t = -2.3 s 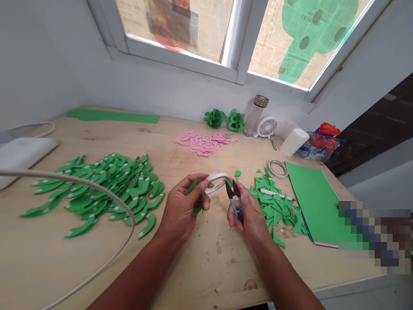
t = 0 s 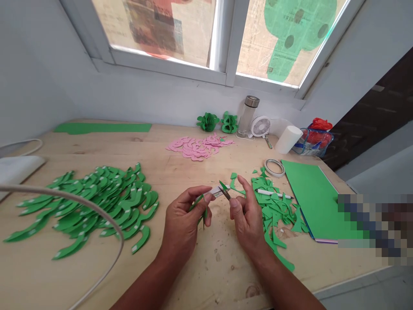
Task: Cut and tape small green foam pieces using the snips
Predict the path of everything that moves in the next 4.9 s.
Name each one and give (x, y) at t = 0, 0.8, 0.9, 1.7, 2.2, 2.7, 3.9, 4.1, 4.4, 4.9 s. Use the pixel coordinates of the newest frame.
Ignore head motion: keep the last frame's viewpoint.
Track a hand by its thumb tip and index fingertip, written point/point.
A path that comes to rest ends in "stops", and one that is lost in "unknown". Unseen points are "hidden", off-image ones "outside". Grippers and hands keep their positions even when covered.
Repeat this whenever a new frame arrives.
blue-handled snips: (227, 195) (225, 204) (224, 204) (222, 205) (228, 203) (243, 203) (249, 190) (248, 193) (245, 197) (236, 197)
thin white tape roll: (217, 190) (215, 188) (215, 188) (216, 186) (216, 184) (223, 191) (229, 196) (225, 200) (225, 198) (221, 196)
curved green foam piece: (199, 205) (196, 209) (196, 209) (196, 208) (197, 207) (207, 215) (213, 221) (212, 220) (210, 219) (204, 217)
left hand: (212, 196)/(210, 191) (210, 193)/(212, 192) (208, 193)/(211, 194) (208, 193)/(211, 196) (208, 193)/(212, 196) (219, 198)/(221, 199) (224, 205)/(226, 204) (225, 204)/(224, 192) (222, 203)/(224, 198) (217, 199)/(216, 196)
right hand: (231, 200)/(239, 178) (231, 200)/(231, 180) (230, 201)/(230, 181) (227, 203)/(228, 181) (236, 206)/(239, 178) (234, 201)/(247, 175) (235, 192)/(240, 175) (234, 197)/(238, 178) stops

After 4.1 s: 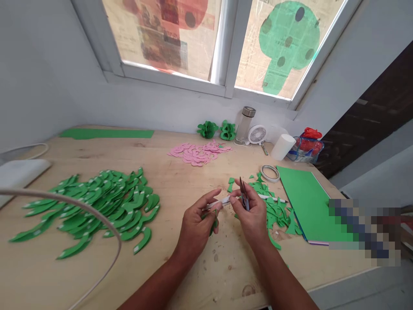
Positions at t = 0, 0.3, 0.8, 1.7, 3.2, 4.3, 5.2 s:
blue-handled snips: (245, 195) (242, 198) (233, 199) (229, 202) stops
curved green foam piece: (212, 220) (210, 218) (204, 216) (207, 214) (206, 216) (202, 209) (203, 212)
left hand: (223, 205)/(223, 194) (221, 204)/(222, 199) (216, 199)/(215, 197) (219, 201)/(216, 200) (219, 202)/(217, 200) (214, 198)/(214, 197) (215, 198)/(214, 197)
right hand: (231, 198)/(235, 182) (230, 201)/(235, 181) (230, 200)/(233, 183) (225, 205)/(227, 186) (225, 204)/(227, 186) (225, 205)/(229, 185) (224, 206)/(226, 187)

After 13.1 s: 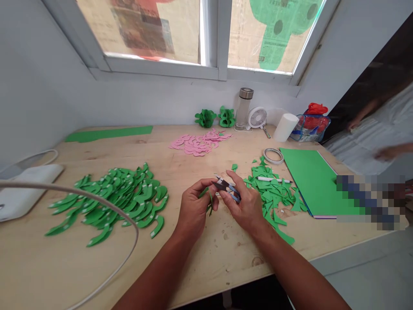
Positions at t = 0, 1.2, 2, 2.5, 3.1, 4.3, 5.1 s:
blue-handled snips: (229, 189) (233, 185) (236, 184) (235, 191) (233, 193) (230, 189) (229, 188)
curved green foam piece: (210, 199) (209, 199) (221, 201) (219, 202) (216, 203) (210, 199) (211, 200)
left hand: (220, 186)/(219, 186) (218, 184)/(218, 182) (225, 194)/(230, 184) (226, 193)/(227, 182) (224, 193)/(226, 187) (221, 187)/(221, 185) (223, 189)/(223, 184)
right hand: (222, 193)/(227, 173) (228, 188)/(235, 169) (229, 188)/(234, 169) (233, 192)/(234, 171) (232, 193)/(234, 171) (226, 193)/(233, 171) (226, 193)/(230, 172)

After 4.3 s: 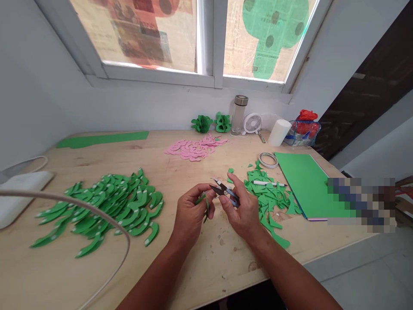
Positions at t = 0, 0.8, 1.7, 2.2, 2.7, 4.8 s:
blue-handled snips: (226, 193) (225, 193) (224, 192) (223, 194) (224, 193) (305, 204)
thin white tape roll: (219, 189) (219, 188) (218, 188) (217, 190) (215, 190) (267, 185)
curved green foam piece: (206, 204) (207, 204) (205, 204) (204, 204) (203, 203) (256, 198)
left hand: (216, 192)/(216, 190) (218, 193)/(219, 189) (215, 192)/(215, 190) (214, 192)/(213, 190) (213, 191)/(213, 189) (272, 194)/(270, 190)
right hand: (222, 198)/(229, 176) (222, 197)/(226, 177) (221, 197)/(227, 176) (219, 199)/(224, 179) (219, 199)/(224, 179) (305, 210)/(305, 189)

